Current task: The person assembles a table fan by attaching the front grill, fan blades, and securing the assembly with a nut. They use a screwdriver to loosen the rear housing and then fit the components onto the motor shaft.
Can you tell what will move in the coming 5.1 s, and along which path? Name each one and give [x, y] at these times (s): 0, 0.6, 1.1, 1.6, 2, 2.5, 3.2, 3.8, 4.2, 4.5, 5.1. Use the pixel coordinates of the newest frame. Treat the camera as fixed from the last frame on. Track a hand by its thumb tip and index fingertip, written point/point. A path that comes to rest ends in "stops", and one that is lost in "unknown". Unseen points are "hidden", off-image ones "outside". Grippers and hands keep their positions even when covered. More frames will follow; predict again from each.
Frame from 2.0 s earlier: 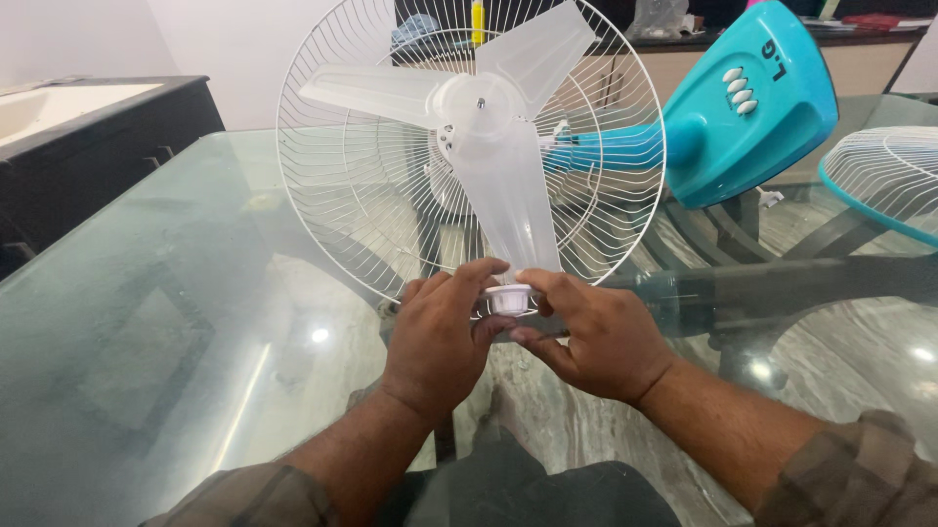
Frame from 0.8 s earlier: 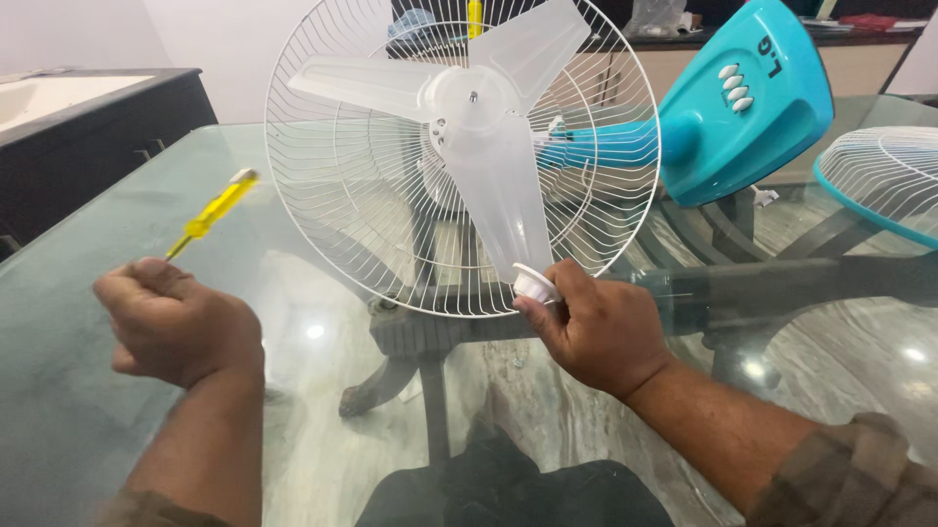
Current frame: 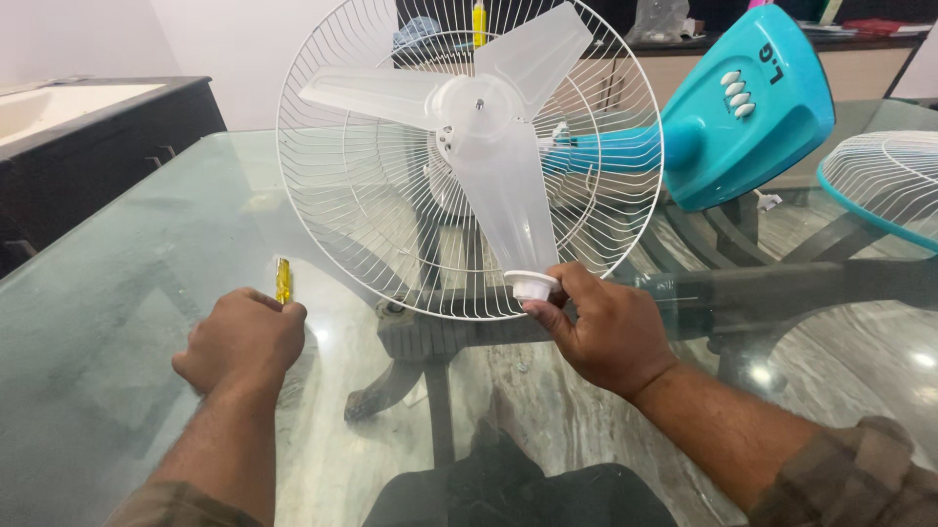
white plastic blade nut: [531, 285] [509, 311] [498, 314] [518, 288] [541, 207] [532, 112] [502, 88] [493, 103] stops
left hand: [292, 315]/[276, 317] [500, 329]/[491, 286] [507, 337]/[483, 304] [490, 306]/[473, 288] [403, 182]/[398, 180] [404, 135]/[405, 142] [394, 131]/[350, 87] [396, 131]/[361, 99] stops
right hand: [526, 307]/[550, 284] [525, 311]/[530, 312] [503, 357]/[510, 312] [521, 314]/[531, 264] [546, 232]/[556, 191] [533, 126]/[534, 103] [502, 97]/[510, 73] [500, 112]/[494, 82] [488, 105]/[502, 70] [485, 113]/[494, 82] [490, 109]/[514, 88]

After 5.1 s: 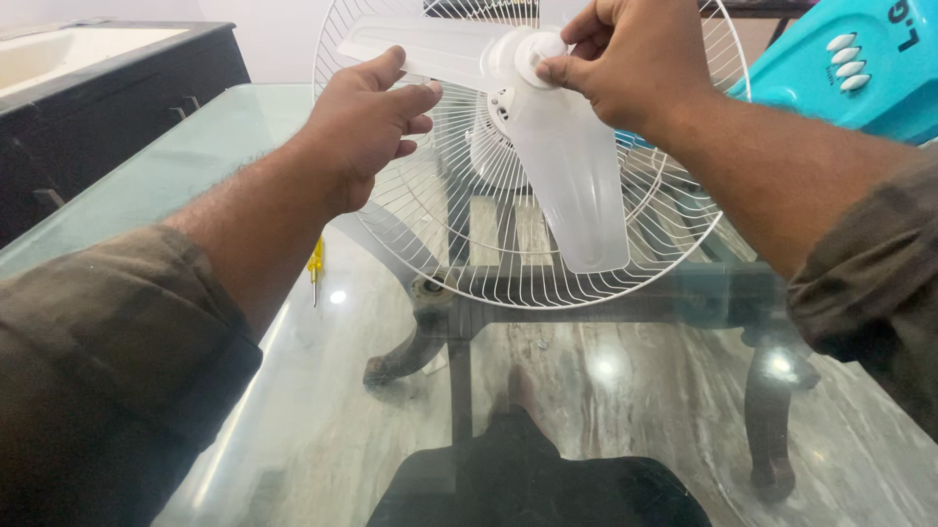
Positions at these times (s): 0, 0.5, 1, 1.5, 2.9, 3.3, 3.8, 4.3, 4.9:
left hand: [431, 91]/[391, 58] [431, 94]/[391, 61] [431, 96]/[392, 65] [430, 97]/[390, 65] [533, 86]/[493, 18] [553, 97]/[508, 13] [535, 75]/[502, 4] [530, 103]/[498, 11] [540, 110]/[512, 18]
right hand: [542, 68]/[570, 43] [554, 79]/[576, 53] [548, 66]/[563, 43] [546, 67]/[551, 21] [574, 90]/[589, 16] [570, 62]/[592, 5] [568, 78]/[588, 12] [563, 101]/[569, 47] [565, 117]/[560, 35]

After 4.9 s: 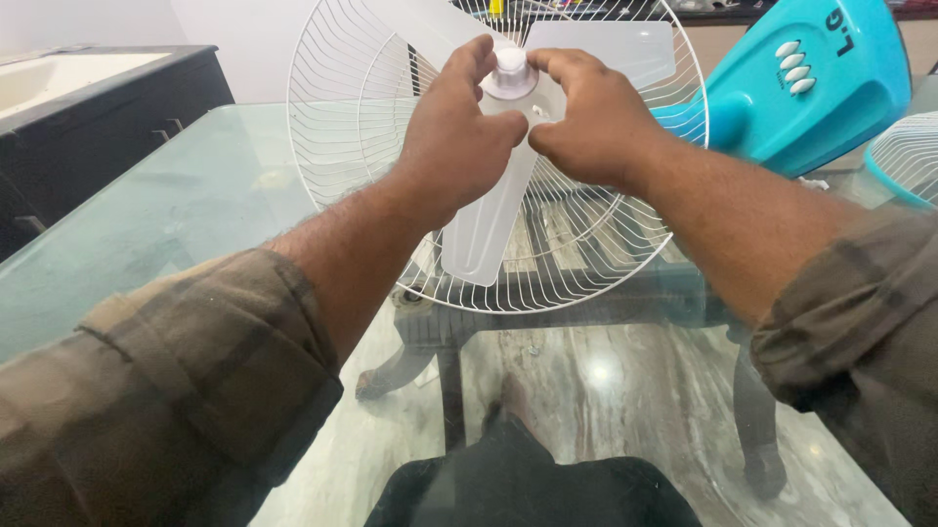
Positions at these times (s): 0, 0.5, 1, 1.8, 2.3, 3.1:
white plastic blade nut: [509, 72] [509, 72] [507, 76] [506, 73] [508, 73] [519, 120]
left hand: [514, 123]/[484, 37] [493, 164]/[480, 62] [489, 166]/[475, 64] [497, 163]/[471, 44] [490, 169]/[471, 56] [490, 145]/[490, 74]
right hand: [539, 129]/[531, 51] [551, 142]/[534, 67] [548, 147]/[534, 76] [549, 148]/[533, 79] [548, 146]/[534, 76] [533, 140]/[514, 99]

